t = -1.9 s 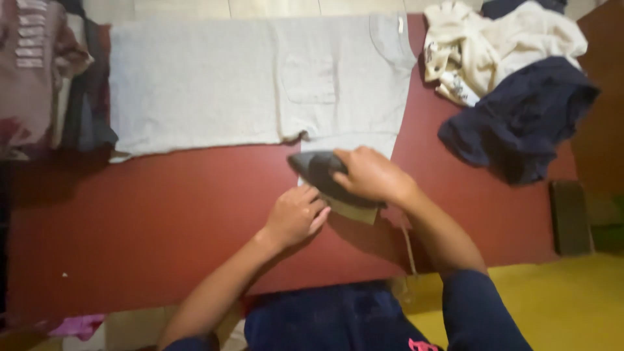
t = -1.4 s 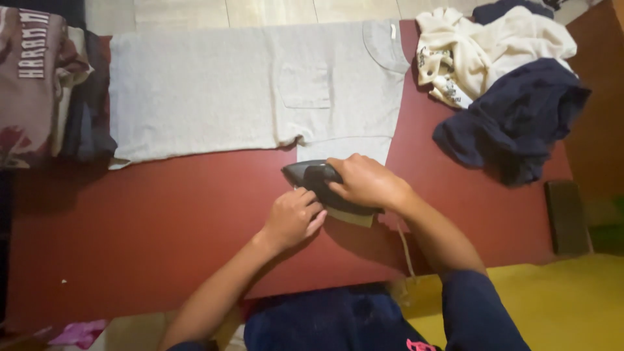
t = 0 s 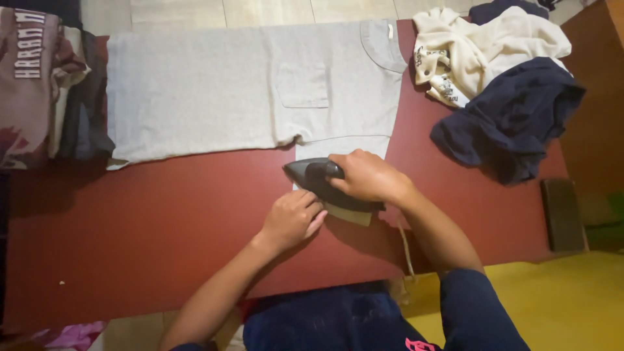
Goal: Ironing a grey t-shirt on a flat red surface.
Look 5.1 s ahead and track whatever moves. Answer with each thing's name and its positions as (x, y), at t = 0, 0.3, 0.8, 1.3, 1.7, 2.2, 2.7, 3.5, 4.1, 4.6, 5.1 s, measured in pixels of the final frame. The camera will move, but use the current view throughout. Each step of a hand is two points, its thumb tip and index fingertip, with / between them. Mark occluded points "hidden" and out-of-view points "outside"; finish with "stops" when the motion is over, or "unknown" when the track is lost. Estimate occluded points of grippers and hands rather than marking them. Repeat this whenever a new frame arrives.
right hand: (332, 185)/(335, 175) (330, 180)/(334, 172) (330, 183)/(332, 173) (332, 186)/(334, 177) (332, 177)/(335, 166) (330, 185)/(334, 176) (331, 185)/(335, 178) (333, 194)/(336, 186) (337, 195)/(337, 184) (333, 179)/(338, 164) (321, 183)/(322, 167)

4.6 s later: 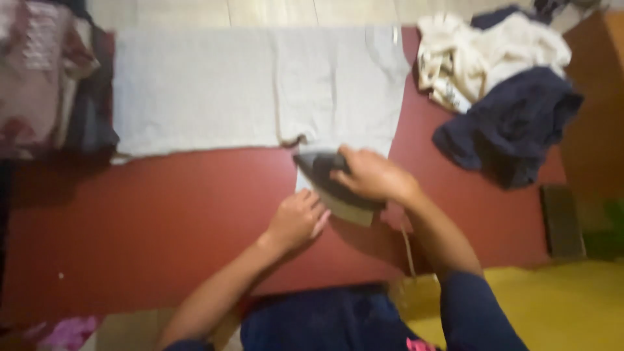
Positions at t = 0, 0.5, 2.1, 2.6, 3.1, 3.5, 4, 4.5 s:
right hand: (336, 177)/(342, 163) (325, 180)/(326, 165) (329, 177)/(329, 165) (326, 184)/(327, 170) (332, 181)/(334, 168) (340, 180)/(339, 166) (336, 181)/(335, 169) (325, 169)/(326, 160)

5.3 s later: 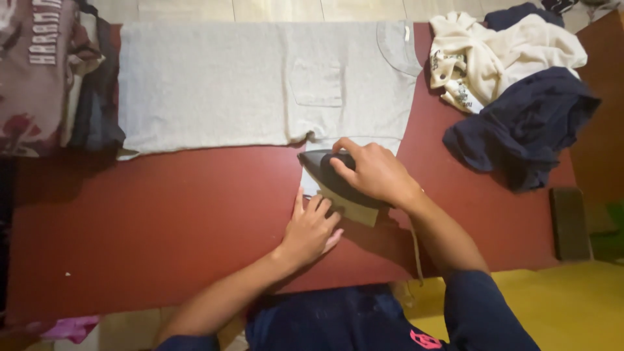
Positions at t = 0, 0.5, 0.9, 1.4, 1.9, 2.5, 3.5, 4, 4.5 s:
right hand: (332, 168)/(334, 157) (331, 177)/(332, 167) (331, 179)/(331, 170) (331, 168)/(333, 159) (336, 183)/(337, 171) (333, 171)/(335, 161) (337, 168)/(337, 158) (335, 172)/(336, 161) (331, 172)/(333, 168)

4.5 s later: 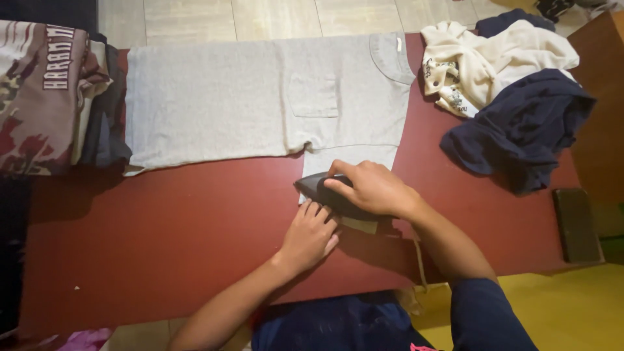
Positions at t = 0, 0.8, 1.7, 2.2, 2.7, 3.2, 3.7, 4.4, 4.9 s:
right hand: (330, 183)/(332, 179) (333, 188)/(334, 182) (331, 169)/(334, 165) (338, 170)/(340, 165) (332, 177)/(334, 169) (329, 183)/(330, 177) (331, 173)/(333, 168) (328, 176)/(330, 168) (335, 171)/(336, 165)

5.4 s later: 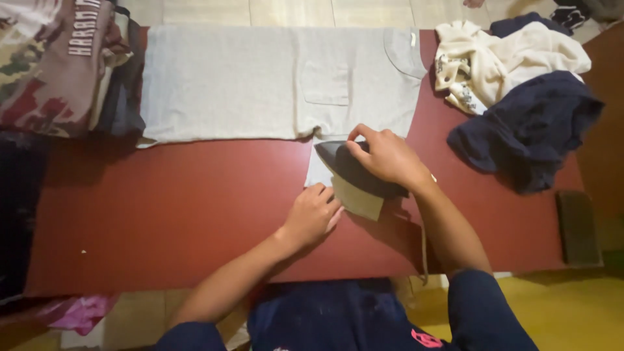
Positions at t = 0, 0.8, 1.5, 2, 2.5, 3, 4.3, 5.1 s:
black clothes iron: (359, 168) (360, 168) (355, 179) (356, 167) (357, 160) (354, 172) (347, 181) (353, 180)
right hand: (348, 150)/(351, 145) (347, 150)/(350, 146) (344, 163)/(345, 158) (345, 148)/(348, 143) (344, 145)/(352, 141) (340, 157)/(347, 153) (330, 163)/(335, 160) (343, 177)/(350, 162)

